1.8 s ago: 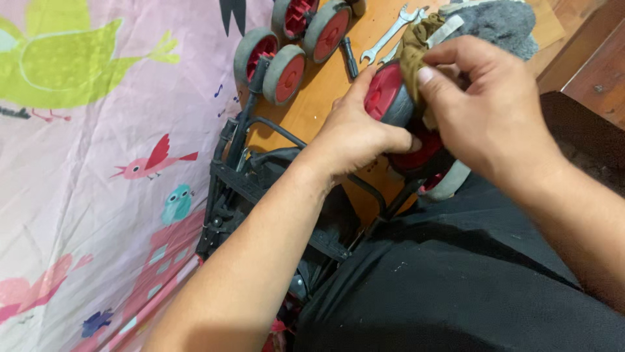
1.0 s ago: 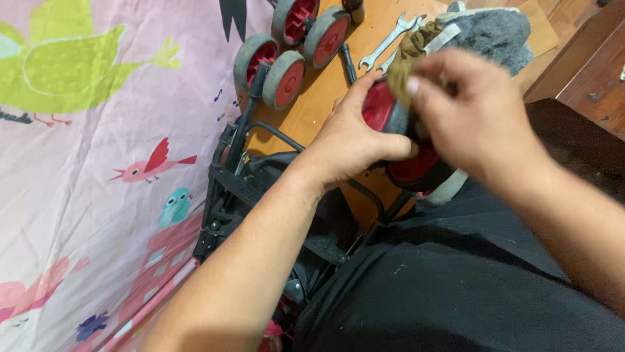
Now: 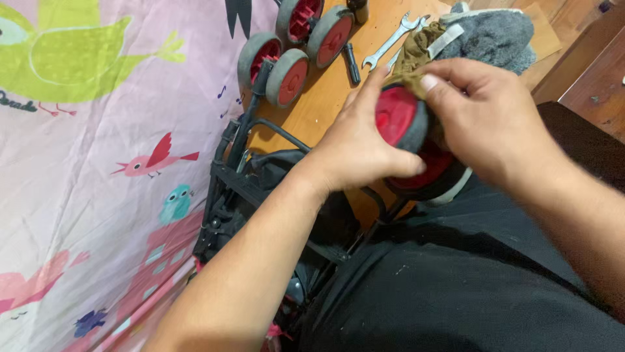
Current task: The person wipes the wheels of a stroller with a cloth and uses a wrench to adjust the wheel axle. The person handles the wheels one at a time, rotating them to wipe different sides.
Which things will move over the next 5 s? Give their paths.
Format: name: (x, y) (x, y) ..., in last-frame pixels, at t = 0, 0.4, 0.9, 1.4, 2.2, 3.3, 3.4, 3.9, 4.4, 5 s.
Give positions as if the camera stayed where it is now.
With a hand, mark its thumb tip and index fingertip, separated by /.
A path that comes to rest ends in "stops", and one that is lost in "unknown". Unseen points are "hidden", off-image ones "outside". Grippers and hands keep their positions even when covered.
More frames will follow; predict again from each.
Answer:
red stroller wheel pair with black tires: (400, 117) (400, 94) (399, 100) (392, 108) (363, 89) (368, 38) (364, 40) stops
olive-brown cloth: (415, 64) (443, 57) (428, 46) (422, 50) (393, 47) (432, 58) stops
left hand: (421, 165)/(382, 57) (438, 136)/(351, 36) (377, 101)/(378, 94) (353, 108)/(371, 95) (335, 104)/(360, 87) (330, 36)/(345, 60) (326, 40)/(350, 55) (323, 56)/(350, 60) (323, 61)/(355, 49) (323, 68)/(354, 64)
right hand: (431, 79)/(418, 77) (433, 75)/(455, 54) (439, 55)/(434, 42) (423, 81)/(420, 65) (410, 64)/(413, 49) outside outside outside outside/(479, 11) outside/(456, 1)

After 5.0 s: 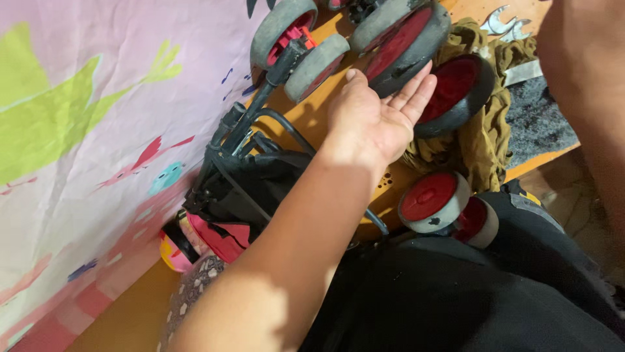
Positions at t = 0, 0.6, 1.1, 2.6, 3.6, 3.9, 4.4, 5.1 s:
red stroller wheel pair with black tires: (412, 53) (408, 52) (411, 55) (406, 58) (389, 104) (394, 130) (381, 154) (347, 163)
olive-brown cloth: (483, 122) (483, 122) (483, 122) (483, 122) (506, 126) (539, 188) (456, 290) (363, 204)
thin dark applicator stick: hidden hidden (464, 6) hidden (439, 7) stops
left hand: (349, 73)/(390, 69) (344, 70)/(390, 65) (348, 75)/(396, 64) (345, 82)/(389, 78) (333, 119)/(369, 115) (334, 139)/(368, 141) (332, 157)/(386, 140) (334, 160)/(366, 152)
right hand: (572, 1)/(557, 18) (569, 18)/(566, 28) (566, 18)/(572, 22) (494, 46)/(528, 30) (533, 98)/(521, 88) outside/(562, 141) (566, 305)/(506, 253) (380, 228)/(391, 195)

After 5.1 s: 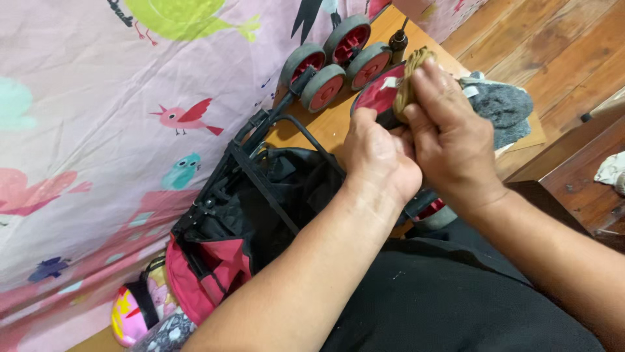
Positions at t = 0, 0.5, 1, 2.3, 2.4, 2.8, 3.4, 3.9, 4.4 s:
red stroller wheel pair with black tires: (383, 98) (398, 94) (411, 89) (417, 103) (409, 101) (414, 97) (414, 96) (447, 127) (439, 99)
olive-brown cloth: (410, 83) (430, 78) (446, 60) (440, 84) (440, 80) (446, 75) (456, 89) (459, 106) (463, 100)
left hand: (374, 96)/(396, 86) (387, 91)/(410, 90) (385, 85)/(411, 81) (391, 91)/(404, 95) (399, 92)/(398, 94) (394, 79)/(391, 72) (404, 72)/(397, 66) (446, 101)/(430, 83) (433, 83)/(410, 64)
right hand: (422, 101)/(429, 68) (450, 65)/(448, 45) (466, 53)/(456, 38) (457, 68)/(440, 60) (459, 72)/(447, 58) (469, 66)/(460, 43) (484, 70)/(470, 56) (464, 72)/(445, 82) (468, 59)/(450, 63)

